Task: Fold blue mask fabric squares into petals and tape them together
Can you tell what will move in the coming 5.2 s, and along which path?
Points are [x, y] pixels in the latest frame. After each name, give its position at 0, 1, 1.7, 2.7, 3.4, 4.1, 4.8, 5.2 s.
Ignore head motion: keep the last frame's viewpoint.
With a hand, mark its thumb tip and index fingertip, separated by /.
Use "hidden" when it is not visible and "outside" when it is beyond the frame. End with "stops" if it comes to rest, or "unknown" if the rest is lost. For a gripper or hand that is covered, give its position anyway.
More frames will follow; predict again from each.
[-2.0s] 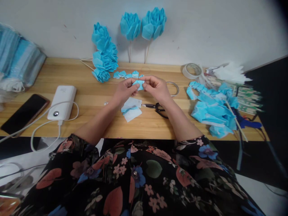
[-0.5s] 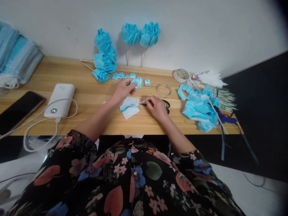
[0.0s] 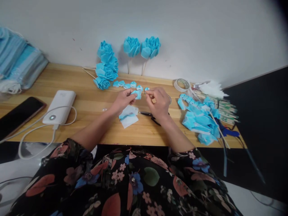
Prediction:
folded blue fabric petal: [137, 95] [137, 96] [136, 95] [140, 99] [141, 99] [145, 95] [143, 96] [143, 97]
left hand: [137, 95]/[135, 97] [138, 96]/[135, 98] [138, 95]/[135, 97] [140, 100]/[138, 101] [138, 98]/[137, 100] [142, 97]/[138, 101] [141, 98]/[139, 101] [140, 94]/[138, 100]
right hand: [148, 94]/[144, 96] [143, 97]/[139, 99] [141, 100]/[136, 96] [139, 101]/[139, 92] [143, 96]/[140, 93] [146, 96]/[144, 89] [144, 97]/[142, 90] [142, 99]/[141, 90]

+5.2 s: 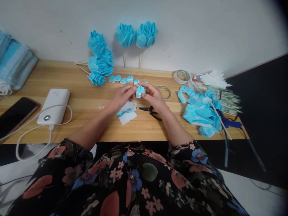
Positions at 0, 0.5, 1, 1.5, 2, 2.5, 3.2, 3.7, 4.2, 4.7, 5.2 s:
folded blue fabric petal: [140, 91] [139, 90] [140, 92] [138, 92] [134, 86] [135, 87] [136, 88] [136, 88] [139, 91] stops
left hand: [137, 88]/[135, 94] [138, 95]/[135, 95] [139, 94]/[137, 95] [138, 95]/[136, 96] [132, 88]/[131, 91] [135, 89]/[133, 92] [136, 89]/[134, 93] [137, 90]/[135, 95] [139, 92]/[136, 98] stops
right hand: [140, 94]/[138, 84] [142, 90]/[139, 84] [143, 91]/[139, 84] [140, 92]/[138, 84] [144, 106]/[140, 107] [140, 107]/[139, 109] [142, 106]/[142, 108] [149, 85]/[146, 87] [148, 90]/[144, 92] [147, 91]/[143, 91] [145, 91]/[142, 94]

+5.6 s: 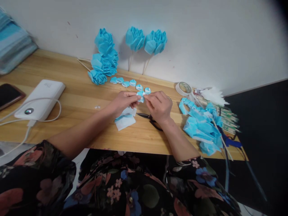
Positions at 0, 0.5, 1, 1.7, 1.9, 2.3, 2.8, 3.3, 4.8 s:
left hand: [141, 97]/[138, 102] [140, 96]/[139, 101] [143, 99]/[140, 101] [143, 101]/[139, 102] [143, 101]/[139, 102] [144, 98]/[141, 101] [141, 99]/[138, 100] [141, 95]/[139, 99] [120, 72]/[118, 73]
right hand: [146, 97]/[143, 99] [150, 99]/[144, 94] [144, 99]/[142, 90] [143, 101]/[140, 91] [144, 100]/[142, 91] [146, 99]/[144, 89] [149, 95]/[145, 88] [144, 99]/[142, 89] [141, 100]/[138, 93]

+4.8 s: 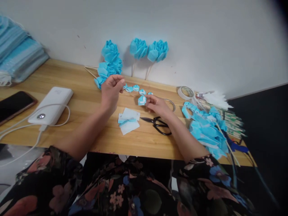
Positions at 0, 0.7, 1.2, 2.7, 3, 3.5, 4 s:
folded blue fabric petal: [142, 100] [134, 96] [124, 91] stops
white and blue mask fabric square: [131, 115] [131, 115] [131, 115] [132, 115] [131, 114] [137, 111] [143, 104]
left hand: [125, 79]/[123, 80] [122, 78]/[122, 83] [124, 78]/[123, 84] [136, 102]/[136, 105] [134, 96]/[137, 96] [143, 101]/[144, 100] [137, 104]/[143, 97]
right hand: [145, 105]/[141, 98] [144, 95]/[138, 90] [138, 95]/[133, 91] [137, 113]/[139, 112] [138, 111]/[139, 113] [143, 105]/[141, 100] [150, 99]/[150, 93]

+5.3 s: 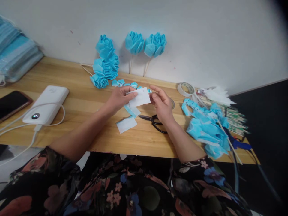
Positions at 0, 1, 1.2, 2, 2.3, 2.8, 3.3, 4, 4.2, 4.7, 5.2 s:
white and blue mask fabric square: [140, 97] [137, 95] [138, 95] [140, 94] [141, 95] [142, 92] [142, 92] [137, 105] stops
thin white tape roll: [170, 104] [170, 104] [170, 104] [170, 104] [170, 104] [170, 104] [170, 104] [170, 104] [167, 104] [154, 105] [140, 91]
left hand: [137, 94]/[136, 96] [137, 93]/[136, 94] [139, 94]/[139, 94] [137, 100]/[141, 89] [137, 101]/[142, 89] [136, 95]/[137, 79] [133, 90]/[131, 75] [137, 99]/[141, 96] [138, 97]/[141, 95] [145, 106]/[155, 102] [138, 92]/[138, 98]
right hand: [152, 91]/[148, 87] [146, 97]/[146, 98] [146, 97]/[146, 97] [149, 95]/[147, 86] [144, 98]/[145, 88] [144, 98]/[145, 88] [143, 100]/[144, 88] [163, 93]/[158, 91] [170, 105]/[168, 106] [159, 107]/[158, 109] [162, 114]/[158, 109]

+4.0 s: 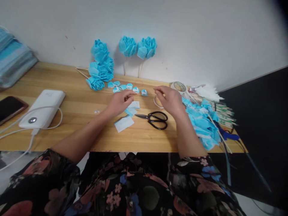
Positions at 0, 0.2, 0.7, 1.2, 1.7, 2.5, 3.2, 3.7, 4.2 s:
thin white tape roll: [161, 102] [161, 102] [149, 102] [135, 89] [134, 88] [133, 84] [139, 85] [143, 92] [145, 92]
black-handled scissors: [152, 119] [152, 119] [152, 119] [152, 119] [167, 114] [155, 101] [151, 105] stops
left hand: [133, 99]/[136, 96] [133, 97]/[137, 94] [141, 104]/[149, 100] [133, 91]/[133, 97] [132, 90]/[133, 98] [129, 85]/[132, 95] [134, 89]/[134, 98] [138, 96]/[136, 104] [140, 98]/[135, 107]
right hand: [156, 92]/[152, 90] [164, 103]/[162, 104] [154, 106]/[153, 107] [157, 111]/[153, 107] [163, 119]/[161, 107] [158, 99]/[144, 99] [158, 102]/[137, 110] [155, 103]/[136, 108] [154, 103]/[137, 109]

